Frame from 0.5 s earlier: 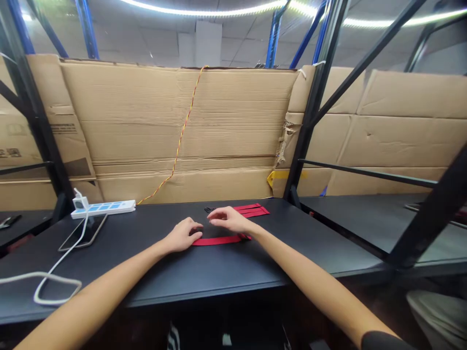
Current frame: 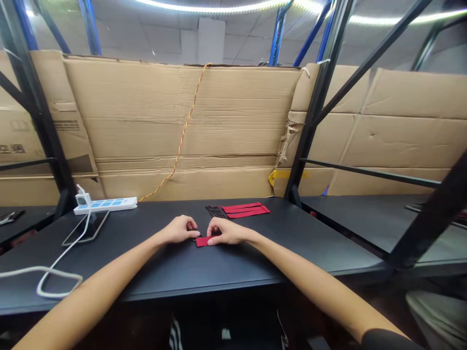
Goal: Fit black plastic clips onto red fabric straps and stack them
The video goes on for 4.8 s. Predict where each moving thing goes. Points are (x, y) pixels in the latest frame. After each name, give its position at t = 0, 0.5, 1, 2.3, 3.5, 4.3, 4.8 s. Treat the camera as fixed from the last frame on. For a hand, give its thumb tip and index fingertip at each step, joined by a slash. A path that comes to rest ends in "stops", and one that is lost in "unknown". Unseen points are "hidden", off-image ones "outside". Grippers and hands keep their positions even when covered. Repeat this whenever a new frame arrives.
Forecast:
red fabric strap: (204, 241) (207, 224) (213, 229) (207, 228) stops
black plastic clip: (196, 236) (199, 234) (202, 225) (193, 224) (199, 234) (200, 234) hidden
left hand: (200, 235)/(196, 231) (201, 238)/(198, 232) (204, 232)/(205, 225) (185, 220)/(192, 221) (206, 221)/(205, 221) (205, 220)/(203, 221) (208, 223)/(205, 218)
right hand: (209, 246)/(209, 239) (209, 226)/(209, 228) (210, 228)/(212, 230) (226, 232)/(221, 225) (210, 230)/(202, 216) (211, 221)/(204, 217) (210, 224)/(203, 222)

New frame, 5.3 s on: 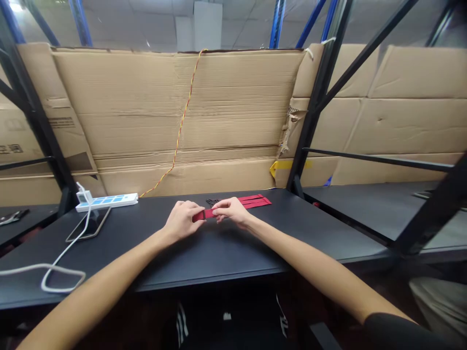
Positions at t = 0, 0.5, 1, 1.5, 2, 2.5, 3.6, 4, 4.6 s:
red fabric strap: (204, 215) (200, 219) (174, 207) (170, 205) stops
red fabric strap: (257, 204) (257, 204) (236, 213) (211, 224) (190, 231) (183, 232) (199, 223) (204, 223) (205, 220)
black plastic clip: hidden hidden hidden hidden (221, 213) (218, 221) (213, 216) (211, 218) (207, 215)
left hand: (206, 220)/(207, 211) (195, 223)/(197, 215) (166, 209)/(165, 213) (209, 233)/(211, 234) (210, 237)/(213, 235) (206, 230)/(210, 230) (208, 220)/(208, 223) (210, 219)/(210, 218) (207, 215)/(206, 214)
right hand: (213, 213)/(212, 211) (222, 203)/(222, 207) (237, 211)/(238, 215) (227, 211)/(225, 212) (221, 218)/(219, 216) (221, 225)/(215, 220) (215, 217)/(212, 214) (213, 221)/(207, 214) (210, 217)/(205, 213)

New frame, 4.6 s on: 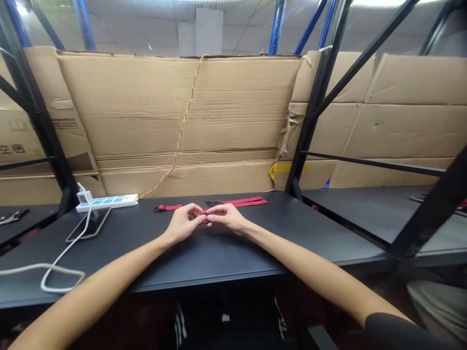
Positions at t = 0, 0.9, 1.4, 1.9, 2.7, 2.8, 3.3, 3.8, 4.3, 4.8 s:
red fabric strap: (205, 221) (200, 216) (201, 217) (209, 227) (202, 239) (202, 238) (206, 233) (205, 236) (207, 220) (209, 218)
black plastic clip: (207, 217) (203, 215) (206, 215) hidden hidden hidden (234, 213) (234, 214) (240, 215) (247, 218)
black plastic clip: hidden hidden hidden (212, 213) (191, 222) (191, 221) (198, 225) (200, 226) (197, 220) (200, 220)
left hand: (207, 217)/(206, 215) (210, 222)/(209, 212) (209, 222)/(209, 210) (204, 223)/(206, 221) (198, 228)/(198, 222) (196, 228)/(197, 222) (194, 227)/(200, 220) (197, 229)/(203, 224) (198, 226)/(199, 224) (203, 220)/(203, 218)
right hand: (209, 219)/(204, 215) (213, 216)/(214, 207) (215, 215)/(215, 208) (217, 217)/(214, 213) (207, 237)/(207, 232) (207, 236)/(208, 232) (210, 230)/(204, 227) (208, 233)/(204, 229) (211, 219)/(206, 217) (210, 217)/(210, 220)

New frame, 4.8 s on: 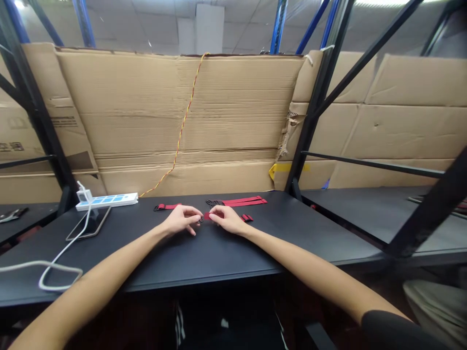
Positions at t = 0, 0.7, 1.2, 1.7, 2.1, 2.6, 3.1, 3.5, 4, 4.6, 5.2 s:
red fabric strap: (209, 217) (208, 221) (207, 223) (204, 221) (204, 220) (205, 218) (205, 219) (204, 218) (207, 219) (205, 213) (183, 213)
black plastic clip: (247, 218) (243, 218) (225, 216) (208, 214) (209, 214) (210, 214) (209, 216) (208, 214) (207, 215) (196, 214) (179, 213)
left hand: (203, 219)/(203, 217) (207, 223)/(207, 218) (193, 212)/(194, 215) (206, 216)/(206, 213) (206, 217)/(205, 217) (207, 217)/(204, 216) (209, 217)/(205, 217) (207, 216)/(203, 215) (208, 217)/(206, 214) (201, 220)/(201, 216) (174, 216)/(176, 216)
right hand: (210, 216)/(210, 219) (208, 221)/(209, 221) (217, 229)/(212, 219) (211, 223)/(207, 213) (209, 224)/(205, 214) (209, 225)/(205, 214) (208, 226)/(204, 215) (211, 215)/(205, 211) (211, 219)/(206, 215) (216, 212)/(224, 207) (234, 203)/(230, 202)

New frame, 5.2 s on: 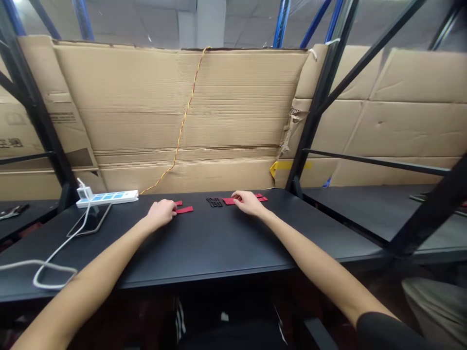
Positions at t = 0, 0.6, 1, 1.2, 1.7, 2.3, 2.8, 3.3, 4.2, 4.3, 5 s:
red fabric strap: (183, 210) (172, 209) stops
red fabric strap: (247, 201) (218, 218) (217, 219) (209, 226) (196, 228) (185, 226) (203, 221) (208, 220) (208, 217) (208, 216) (206, 213)
black plastic clip: (180, 210) (163, 209) stops
black plastic clip: hidden hidden hidden hidden (222, 212) (220, 219) (214, 217) (214, 217) (210, 214) (209, 214) (207, 212)
left hand: (175, 213)/(176, 213) (209, 228)/(213, 221) (210, 229)/(209, 226) (208, 226)/(202, 226) (213, 232)/(216, 226) (209, 223)/(210, 227) (210, 221)/(209, 226) (212, 218)/(212, 215) (210, 214)/(209, 215) (210, 214)/(208, 216) (211, 219)/(208, 211)
right hand: (234, 200)/(231, 199) (222, 208)/(214, 209) (222, 211)/(221, 215) (223, 212)/(221, 216) (222, 216)/(221, 215) (221, 227)/(219, 219) (217, 220)/(213, 216) (213, 218)/(210, 213) (210, 214)/(207, 211) (210, 215)/(207, 212) (212, 214)/(217, 208)

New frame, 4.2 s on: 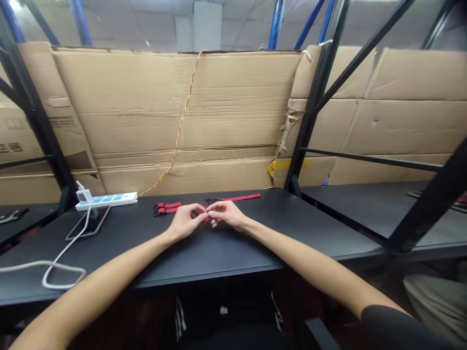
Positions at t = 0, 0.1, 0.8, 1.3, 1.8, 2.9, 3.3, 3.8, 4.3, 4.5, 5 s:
black plastic clip: (209, 215) (207, 215) (205, 212) (204, 211) (207, 210) hidden hidden (248, 216) hidden hidden hidden
black plastic clip: hidden hidden hidden hidden hidden (212, 215) (206, 216) (198, 212) (199, 215) (201, 218) (203, 218)
left hand: (208, 214)/(208, 216) (209, 215)/(206, 217) (210, 220)/(207, 211) (208, 218)/(206, 207) (207, 217)/(206, 208) (204, 228)/(199, 227) (208, 221)/(207, 213) (198, 212)/(199, 207) (201, 215)/(201, 211) (204, 216)/(203, 212) (204, 217)/(205, 213)
right hand: (209, 215)/(206, 212) (209, 216)/(206, 213) (211, 215)/(216, 208) (212, 211)/(219, 206) (211, 212)/(210, 206) (215, 216)/(210, 216) (208, 221)/(204, 212) (212, 221)/(209, 219) stops

